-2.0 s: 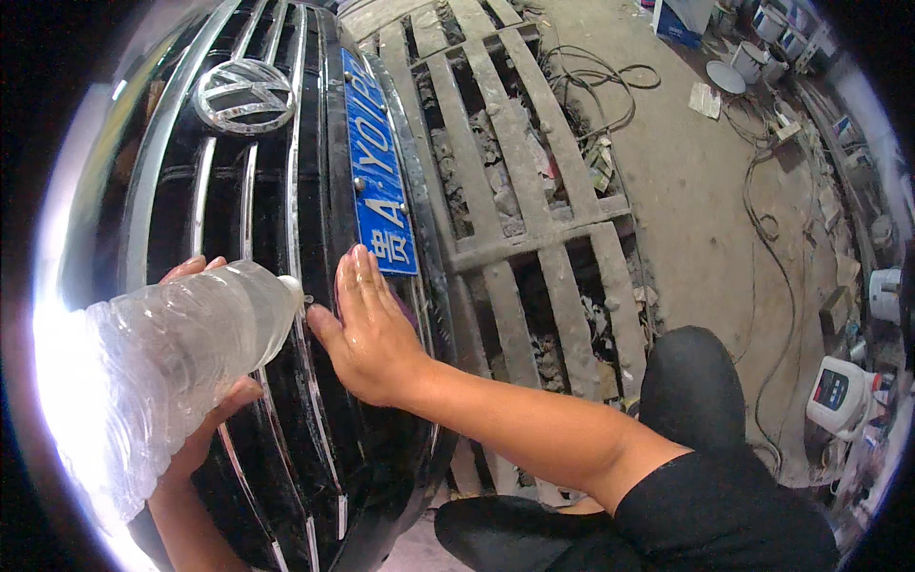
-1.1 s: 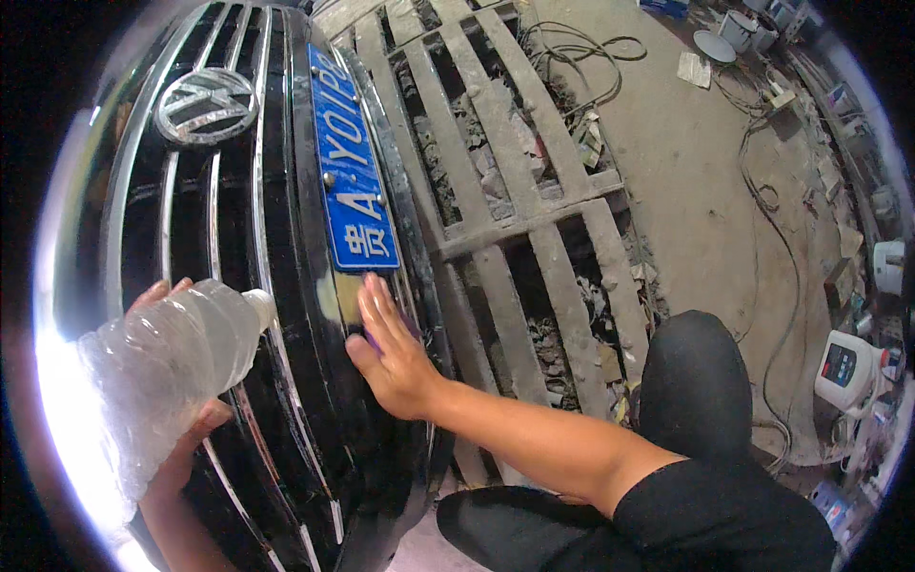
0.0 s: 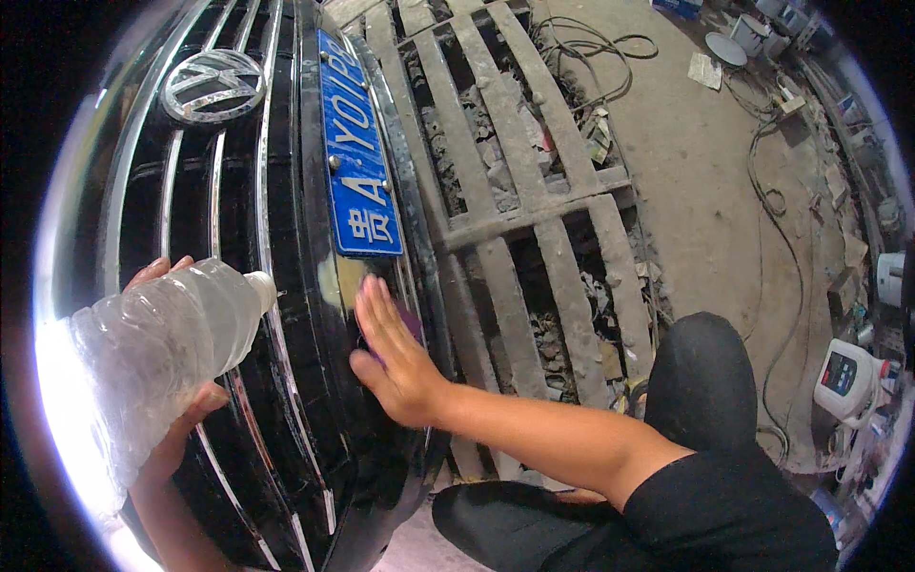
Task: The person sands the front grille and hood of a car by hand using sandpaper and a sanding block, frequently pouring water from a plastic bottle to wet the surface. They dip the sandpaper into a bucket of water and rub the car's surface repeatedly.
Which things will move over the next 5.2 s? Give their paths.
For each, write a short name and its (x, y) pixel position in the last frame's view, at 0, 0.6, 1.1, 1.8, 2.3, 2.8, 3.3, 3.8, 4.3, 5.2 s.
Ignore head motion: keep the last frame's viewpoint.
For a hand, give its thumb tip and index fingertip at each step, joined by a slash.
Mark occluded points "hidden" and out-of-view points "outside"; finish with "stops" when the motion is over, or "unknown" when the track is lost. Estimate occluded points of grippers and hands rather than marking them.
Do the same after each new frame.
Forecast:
clear plastic water bottle: (160, 357) (149, 366) (147, 371) (143, 373) (146, 337) (121, 296) (120, 303) (119, 311) (147, 384) (404, 467)
purple sandpaper sheet: (403, 326) (381, 306) (402, 345) (398, 338) (415, 436) (386, 330) (369, 338) (375, 355) (434, 531) (454, 483)
white bottle cap: (260, 290) (257, 291) (261, 294) hidden hidden hidden hidden hidden (245, 293) (331, 352)
left hand: (233, 402)/(160, 264) (234, 403)/(162, 264) (244, 397)/(167, 262) (241, 397)/(168, 274) (236, 378)/(176, 274) (228, 377)/(167, 273) (227, 381)/(157, 268) (220, 387)/(155, 261) (231, 406)/(179, 283) (393, 345)/(349, 275)
right hand: (358, 361)/(367, 295) (336, 380)/(334, 299) (355, 411)/(338, 335) (355, 409)/(336, 339) (438, 449)/(390, 399) (343, 288)/(371, 283) (333, 295)/(364, 293) (336, 305)/(361, 301) (389, 488)/(416, 474) (420, 514)/(429, 407)

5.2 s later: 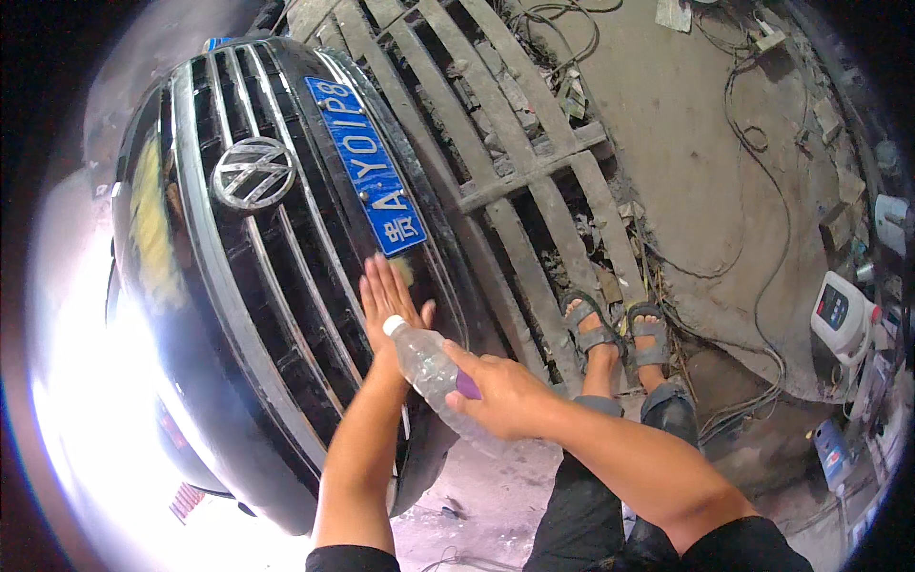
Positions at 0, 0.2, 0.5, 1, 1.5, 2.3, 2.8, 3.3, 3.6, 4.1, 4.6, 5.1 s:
clear plastic water bottle: (440, 379) (430, 378) (451, 417) (457, 419) (441, 408) (470, 415) (440, 356) (327, 188) (317, 126) (306, 91) (264, 28) (284, 28)
purple sandpaper sheet: (467, 385) (464, 392) (477, 420) (484, 429) (472, 424) (497, 437) (463, 386) (352, 167) (339, 105) (323, 74) (275, 14) outside
white bottle cap: (393, 326) (385, 324) (414, 364) (419, 371) (408, 359) (442, 377) (404, 314) (301, 170) (299, 121) (290, 96) (253, 34) (276, 32)
left hand: (427, 306)/(389, 268) (409, 267)/(368, 228) (431, 338)/(404, 289) (425, 312)/(414, 260) (427, 311)/(417, 260) (441, 339)/(432, 291) (416, 272)/(375, 235) (395, 192)/(352, 160) (394, 184)/(366, 161) (381, 183)/(346, 162) (318, 87)/(297, 76) (337, 90)/(312, 84)
right hand: (450, 403)/(451, 345) (448, 406)/(449, 347) (462, 434)/(463, 383) (470, 440)/(470, 388) (459, 436)/(458, 381) (485, 451)/(488, 401) (468, 397)/(461, 334) (356, 204)/(346, 167) (348, 129)/(338, 111) (332, 75)/(333, 79) (275, 17)/(288, 18) (297, 18)/(304, 23)

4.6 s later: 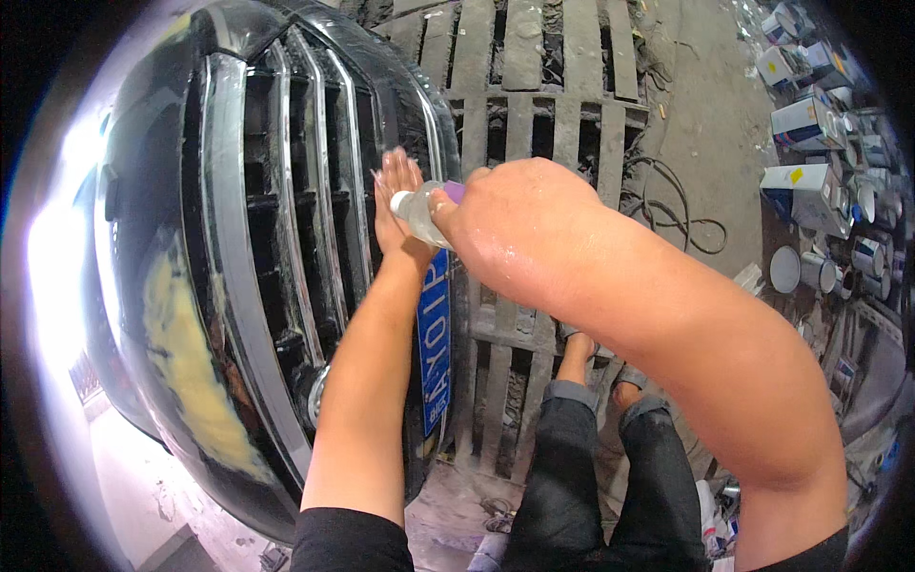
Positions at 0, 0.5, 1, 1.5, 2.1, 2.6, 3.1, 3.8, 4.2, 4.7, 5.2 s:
clear plastic water bottle: (425, 214) (447, 209) (447, 157) (448, 172) (475, 241) (513, 335) (584, 447) (254, 536) (217, 533) (166, 486) hidden
purple sandpaper sheet: (452, 192) (597, 198) (594, 128) (594, 144) (592, 263) (628, 351) (631, 512) outside (181, 504) hidden hidden
white bottle cap: (400, 204) (431, 198) (431, 145) (429, 163) (462, 226) (497, 320) (495, 381) (198, 488) (166, 489) (128, 442) hidden
left hand: (424, 211)/(405, 169) (446, 250)/(421, 213) (452, 212)/(422, 174) (443, 223)/(418, 184) (438, 203)/(434, 159) (426, 316)/(419, 261) (451, 438)/(428, 404) (249, 564)/(247, 501) (214, 568)/(218, 499) (163, 512)/(166, 456) unknown
right hand: (456, 233)/(467, 223) (478, 234)/(477, 222) (478, 171)/(476, 160) (479, 192)/(476, 184) (498, 270)/(490, 252) (538, 360)/(527, 337) (596, 477)/(595, 380) (243, 569)/(203, 495) (149, 442)/(153, 378) unknown

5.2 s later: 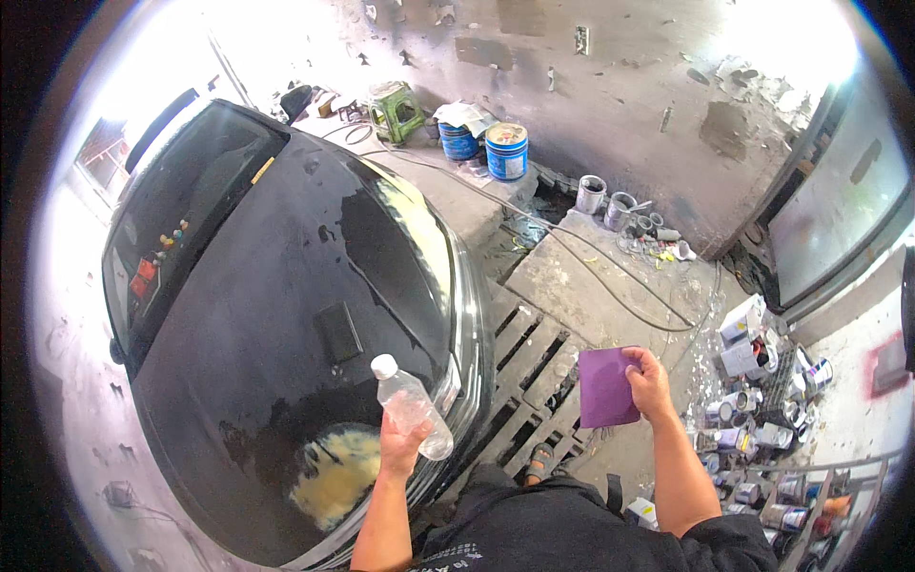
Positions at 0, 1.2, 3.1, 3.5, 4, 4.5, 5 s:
clear plastic water bottle: (413, 410) (475, 208) (489, 188) (529, 212) (561, 269) (649, 406) (626, 559)
purple sandpaper sheet: (608, 388) (596, 166) (252, 140) stops
yellow sandpaper sheet: (262, 170) (262, 170) (243, 178) (364, 273) (523, 320) (626, 438) outside
olive-green sanding block: (337, 332) (337, 332) (337, 332) (337, 332) (337, 332) (337, 332) (308, 364)
white bottle cap: (383, 366) (454, 198) (496, 195) (535, 223) (573, 312) (658, 435) outside
left hand: (428, 425)/(406, 394) (492, 211)/(469, 206) (483, 176)/(490, 196) (521, 193)/(526, 222) (567, 245)/(553, 288) (635, 370)/(649, 418) (618, 530)/(626, 564)
right hand: (628, 371)/(627, 346) (600, 155)/(596, 153) (258, 147)/(251, 150) (362, 202)/(348, 210) (501, 280)/(500, 296) (350, 325)/(317, 338) (308, 351)/(310, 357)

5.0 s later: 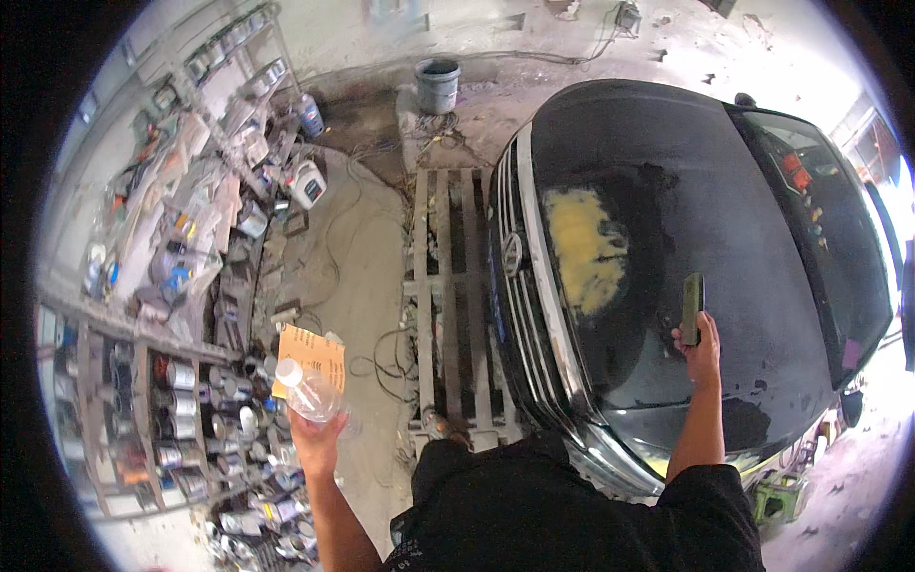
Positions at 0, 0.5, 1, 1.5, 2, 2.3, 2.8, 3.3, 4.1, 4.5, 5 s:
clear plastic water bottle: (310, 393) (322, 232) (350, 122) (394, 69) (452, 32) (465, 33) (521, 27) (563, 31) (605, 29) (579, 12) (521, 12)
yellow sandpaper sheet: (310, 360) (330, 219) (353, 128) (402, 69) (454, 40) (468, 42) (534, 27) (574, 33) (611, 36) (588, 23) (535, 4)
olive-green sanding block: (692, 309) (635, 232) (567, 101) (559, 78) (626, 59) (617, 57) (628, 60) (687, 75) (733, 108) (666, 17) hidden
white bottle cap: (289, 372) (308, 202) (342, 103) (393, 53) (451, 21) (466, 25) (527, 20) (569, 26) (605, 23) (578, 7) (527, 8)
left hand: (343, 417)/(306, 388) (338, 244)/(321, 221) (359, 126)/(346, 120) (398, 74)/(395, 65) (455, 39)/(458, 32) (466, 39)/(466, 34) (521, 30)/(524, 26) (563, 33)/(565, 31) (605, 30)/(605, 30) (580, 9)/(581, 16) (526, 13)/(519, 12)
right hand: (701, 316)/(692, 312) (653, 251)/(636, 247) (591, 131)/(583, 134) (574, 108)/(575, 118) (639, 89)/(635, 94) (627, 85)/(630, 94) (630, 83)/(634, 90) (689, 93)/(691, 101) (741, 119)/(740, 124) (594, 23)/(593, 26) (544, 16)/(541, 12)

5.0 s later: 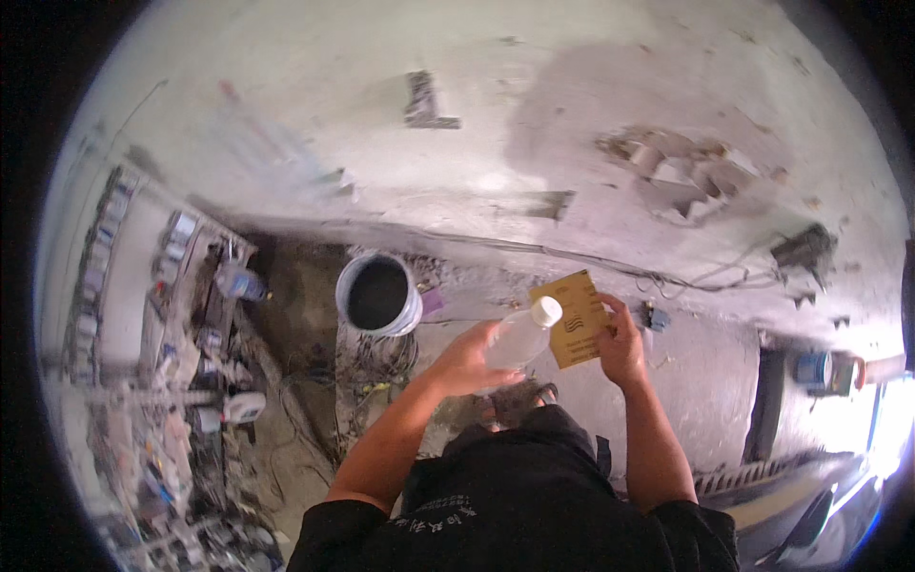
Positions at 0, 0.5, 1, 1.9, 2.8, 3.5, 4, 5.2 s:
clear plastic water bottle: (515, 340) (467, 320) (493, 308) (361, 307) (392, 288) hidden hidden hidden
yellow sandpaper sheet: (575, 319) (491, 279) (501, 263) (359, 268) (378, 271) (385, 286) stops
white bottle cap: (546, 310) hidden hidden hidden hidden (396, 288) stops
left hand: (516, 378)/(513, 327) (467, 348)/(439, 315) (448, 523)/(478, 518) (363, 473)/(377, 478) (402, 306)/(390, 293) (413, 314)/(402, 322) (411, 316)/(402, 325) (414, 307)/(407, 312)
right hand: (600, 330)/(600, 298) (496, 291)/(513, 289) (505, 273)/(521, 271) (365, 286)/(377, 272) (391, 277)/(388, 267) (398, 293)/(395, 284) stops

